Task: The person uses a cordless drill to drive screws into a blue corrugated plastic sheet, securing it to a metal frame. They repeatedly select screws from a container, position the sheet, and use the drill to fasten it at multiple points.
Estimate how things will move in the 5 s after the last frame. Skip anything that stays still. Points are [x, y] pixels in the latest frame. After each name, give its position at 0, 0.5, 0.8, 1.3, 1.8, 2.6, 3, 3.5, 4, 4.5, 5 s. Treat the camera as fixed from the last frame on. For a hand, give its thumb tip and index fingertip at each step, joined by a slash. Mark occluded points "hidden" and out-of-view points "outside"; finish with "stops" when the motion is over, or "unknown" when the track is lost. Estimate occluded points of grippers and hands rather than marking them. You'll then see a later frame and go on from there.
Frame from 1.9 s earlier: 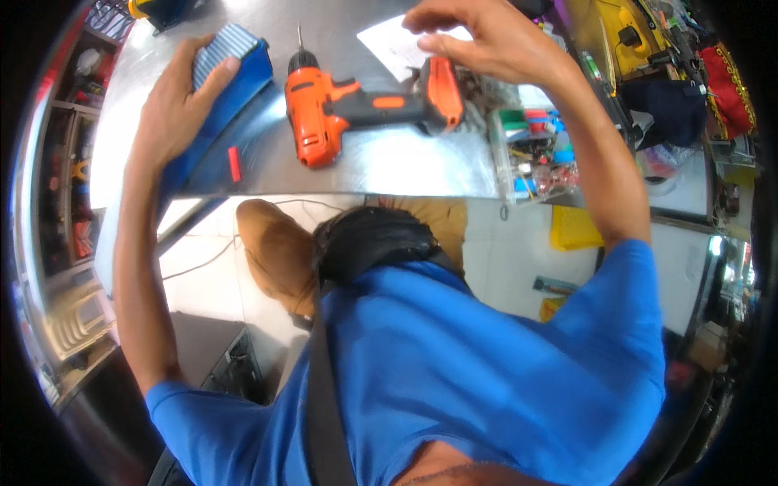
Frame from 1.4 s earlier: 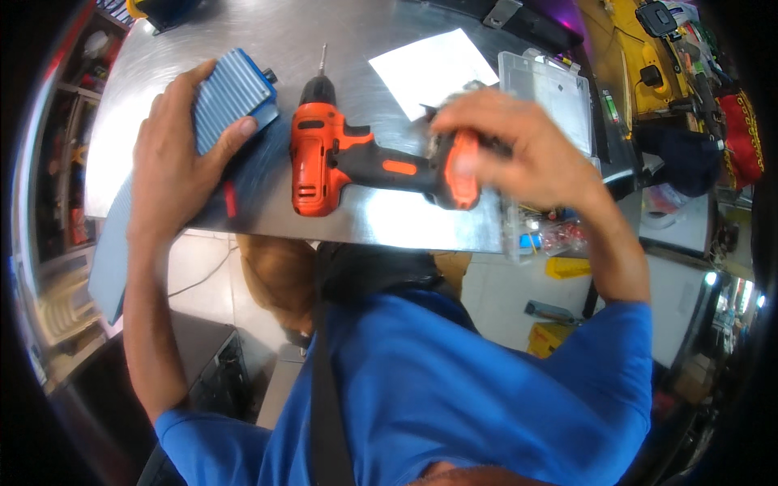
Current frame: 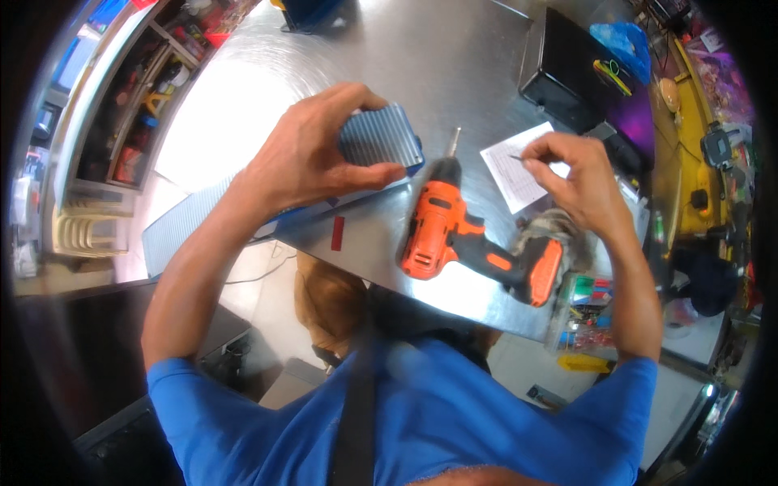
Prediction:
orange and black cordless drill: [459, 237] [459, 237] [459, 237] [459, 237] [459, 237] [459, 237] [469, 237] [595, 83] [568, 78] [527, 33] [522, 38]
long blue frame with ribbed panel: [274, 194] [270, 194] [265, 195] [265, 197] [290, 189] [287, 200] [291, 201] [290, 201] [293, 203] stops
small dark screw: [515, 157] [412, 111] [404, 110] [399, 111] [406, 117] [416, 125] hidden hidden hidden [425, 127] [421, 128]
left hand: [389, 174]/[376, 106] [398, 180]/[389, 112] [400, 179]/[391, 107] [409, 188]/[386, 113] [399, 172]/[378, 138] [401, 176]/[400, 134] [416, 166]/[434, 123] [415, 170]/[425, 130] [416, 174]/[426, 133] [421, 171]/[415, 118] [420, 175]/[416, 119]
right hand: [529, 165]/[528, 158] [420, 105]/[417, 103] [413, 105]/[414, 107] [405, 107]/[411, 108] [402, 126]/[406, 125] [452, 213]/[462, 131] [509, 275]/[501, 194] [592, 147]/[601, 79] [567, 142]/[568, 77] [559, 116]/[525, 47] [552, 122]/[519, 59]

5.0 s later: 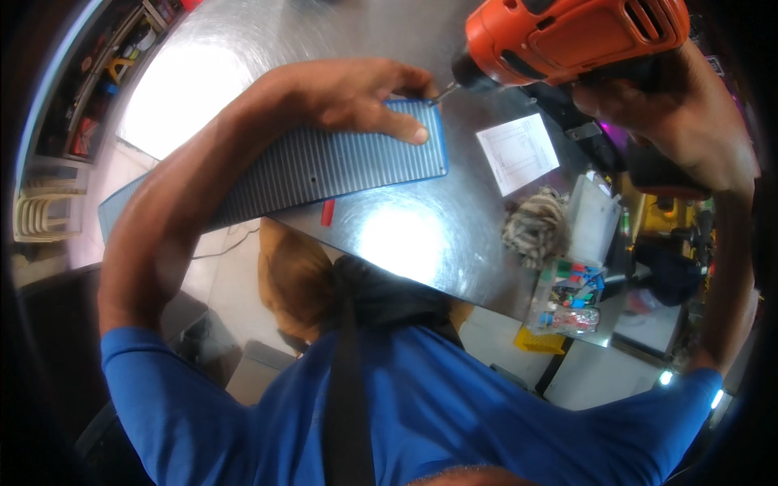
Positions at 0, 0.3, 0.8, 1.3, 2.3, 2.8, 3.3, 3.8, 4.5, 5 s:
orange and black cordless drill: [583, 46] hidden hidden hidden hidden hidden hidden hidden hidden [495, 160]
small dark screw: [430, 102] [431, 100] [438, 98] [435, 99] [432, 105] [431, 105] [429, 106] [440, 111] [435, 116] [431, 128]
left hand: [434, 149]/[418, 93] [432, 146]/[420, 95] [435, 145]/[422, 94] [437, 145]/[422, 98] [437, 144]/[422, 105] [435, 146]/[420, 107] [436, 146]/[420, 110] [437, 147]/[429, 113] [431, 150]/[431, 111] [429, 185]/[415, 129]

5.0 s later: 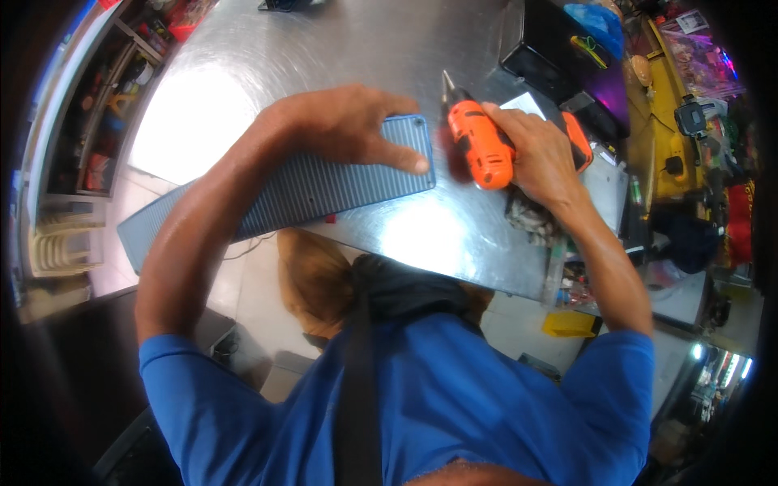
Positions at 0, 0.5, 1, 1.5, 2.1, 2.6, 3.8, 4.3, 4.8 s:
long blue frame with ribbed panel: [286, 194] [270, 161] [262, 151] [271, 137] [251, 159] [259, 147] [271, 146] [258, 160] [294, 153]
left hand: [422, 173]/[405, 123] [390, 164]/[384, 93] [289, 174]/[269, 97] [191, 205]/[157, 151] [170, 241]/[137, 194] [174, 211]/[142, 170] [292, 170]/[284, 79] [398, 135]/[398, 66] [395, 135]/[404, 65]
right hand: [507, 151]/[490, 106] [472, 182]/[470, 76] [384, 140]/[380, 66] [384, 132]/[379, 61] [404, 122]/[385, 54] [400, 89]/[384, 56] [398, 136]/[386, 53] [450, 150]/[445, 67] [497, 147]/[474, 90]

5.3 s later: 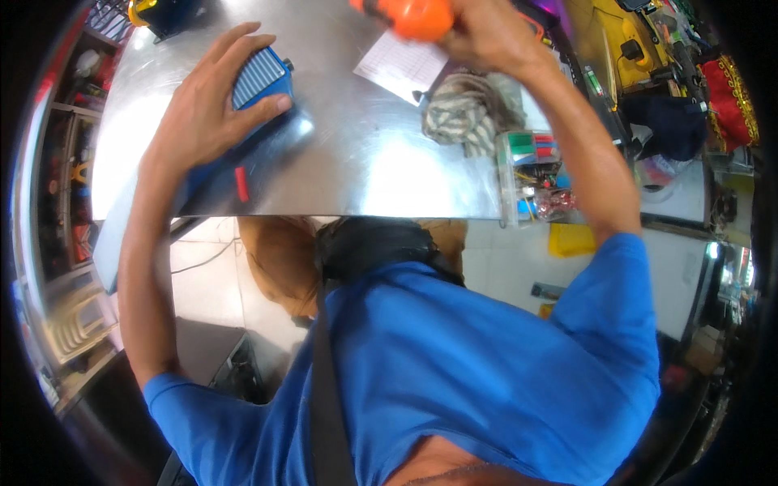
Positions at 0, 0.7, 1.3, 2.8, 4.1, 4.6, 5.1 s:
orange and black cordless drill: [423, 17] [391, 29] [375, 29] outside outside outside outside
long blue frame with ribbed panel: [194, 152] [208, 144] [209, 144] [180, 169] [179, 163] [188, 160] [180, 170]
left hand: [279, 102]/[268, 37] [273, 91]/[282, 58] [276, 91]/[287, 56] [312, 97]/[274, 43] [310, 94]/[265, 50] [318, 94]/[276, 49] [309, 102]/[268, 58]
right hand: [422, 23]/outside [408, 36]/[396, 8] [443, 103]/[439, 93] [442, 11]/outside outside outside outside

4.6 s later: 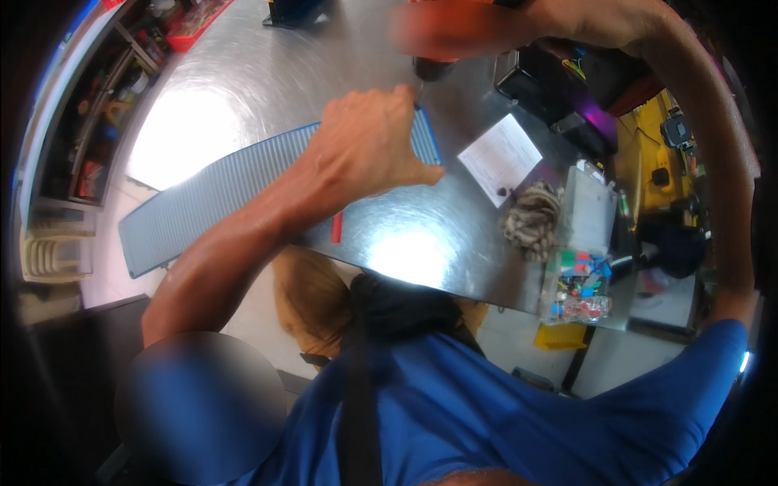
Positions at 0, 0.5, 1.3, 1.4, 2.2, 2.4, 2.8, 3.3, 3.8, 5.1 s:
orange and black cordless drill: [462, 29] [443, 38] [475, 56] [488, 62] [503, 305] [534, 276] [573, 226] [575, 237] [579, 228] [501, 376]
long blue frame with ribbed panel: [267, 179] [256, 186] [261, 194] [265, 199] [287, 235] [286, 229] [297, 237] [310, 238] [304, 247] [283, 265]
left hand: [426, 171]/[392, 106] [416, 175]/[383, 112] [423, 174]/[392, 112] [424, 176]/[395, 115] [404, 244]/[419, 170] [403, 248]/[423, 178] [413, 245]/[442, 173] [419, 236]/[441, 171] [414, 239]/[430, 171] [400, 250]/[420, 222]
right hand: [526, 36]/[478, 27] [511, 74]/[458, 27] [505, 128]/[474, 51] [509, 135]/[478, 57] [483, 320]/[513, 233] [506, 302]/[518, 232] [535, 277]/[530, 222] [537, 286]/[538, 250] [536, 277]/[546, 240] [498, 357]/[491, 311]

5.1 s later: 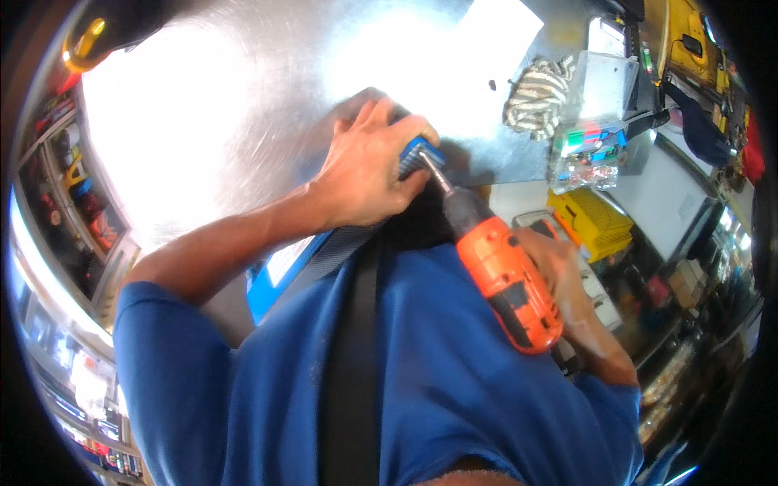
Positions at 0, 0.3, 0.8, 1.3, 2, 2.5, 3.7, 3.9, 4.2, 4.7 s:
orange and black cordless drill: [504, 277] [509, 286] [517, 287] [525, 286] [525, 286] [529, 298] [543, 265] [546, 263] [553, 256] [551, 254]
long blue frame with ribbed panel: [328, 237] [332, 230] [338, 218] [344, 220] [346, 220] [349, 218] [354, 179] stops
left hand: [413, 173]/[425, 141] [411, 174]/[423, 144] [413, 177]/[424, 139] [413, 175]/[422, 136] [413, 173]/[419, 137] [412, 170]/[421, 133] [431, 148]/[438, 115] [432, 150]/[439, 118] [436, 151]/[440, 121] [446, 145]/[440, 127]
right hand: [497, 278]/[494, 240] [504, 285]/[500, 246] [509, 294]/[510, 254] [511, 292]/[510, 259] [499, 283]/[502, 266] [490, 287]/[493, 275] [484, 281]/[488, 254] [490, 279]/[495, 252] [500, 271]/[505, 252] [503, 267]/[508, 253]

